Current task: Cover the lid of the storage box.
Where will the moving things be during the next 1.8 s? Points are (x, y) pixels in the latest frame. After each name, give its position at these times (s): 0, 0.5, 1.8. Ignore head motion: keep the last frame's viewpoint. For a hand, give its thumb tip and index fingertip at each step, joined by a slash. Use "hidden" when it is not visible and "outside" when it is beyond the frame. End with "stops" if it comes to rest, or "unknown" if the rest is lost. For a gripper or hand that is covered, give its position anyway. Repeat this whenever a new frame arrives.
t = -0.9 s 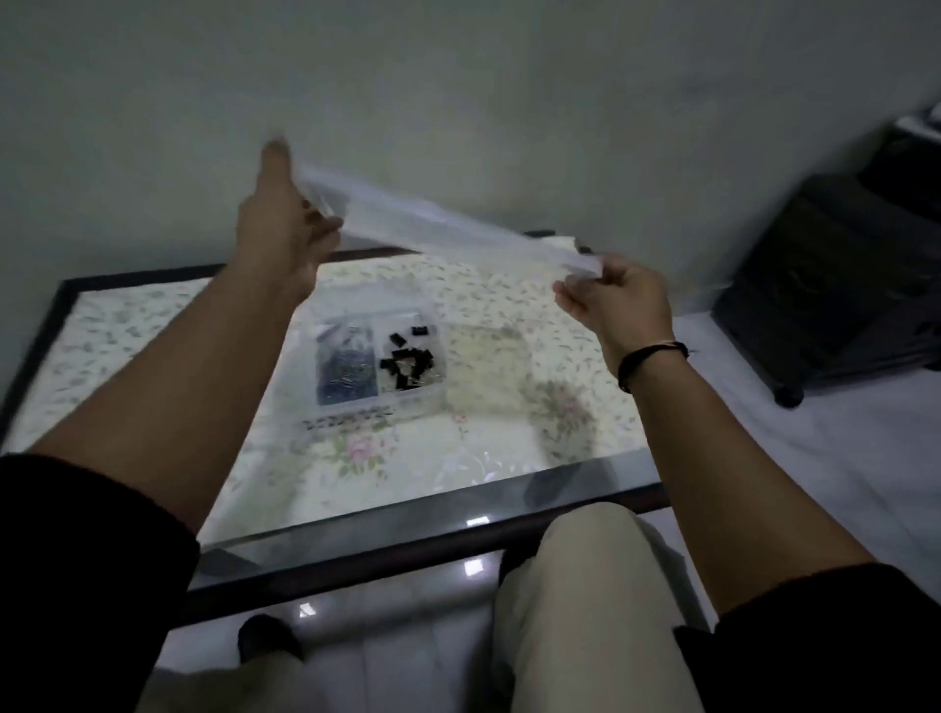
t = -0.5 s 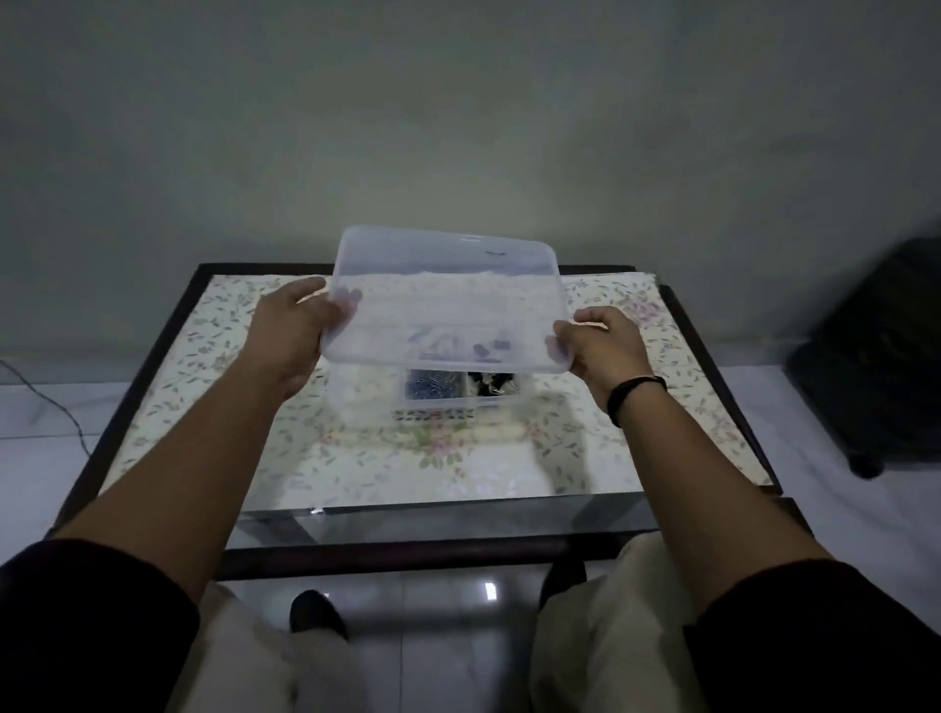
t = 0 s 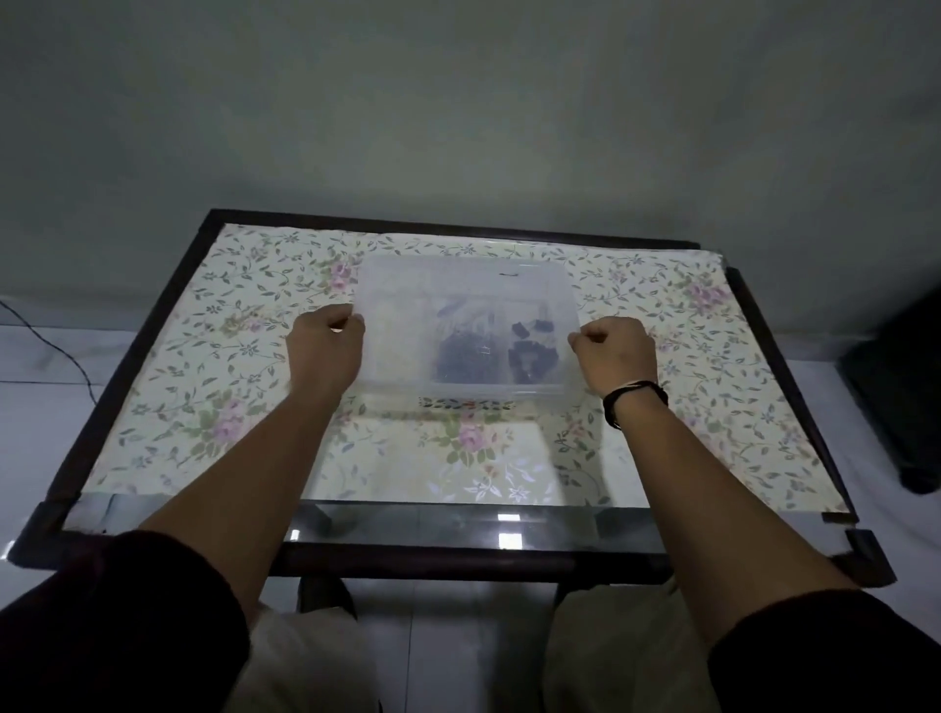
translucent plastic lid: (465, 323) (468, 324) (472, 286)
clear plastic storage box with clips: (465, 348) (465, 348) (473, 316)
left hand: (354, 314)/(367, 311) (401, 286)/(372, 249) (357, 283)/(368, 301)
right hand: (577, 334)/(580, 349) (526, 299)/(561, 252) (581, 302)/(580, 321)

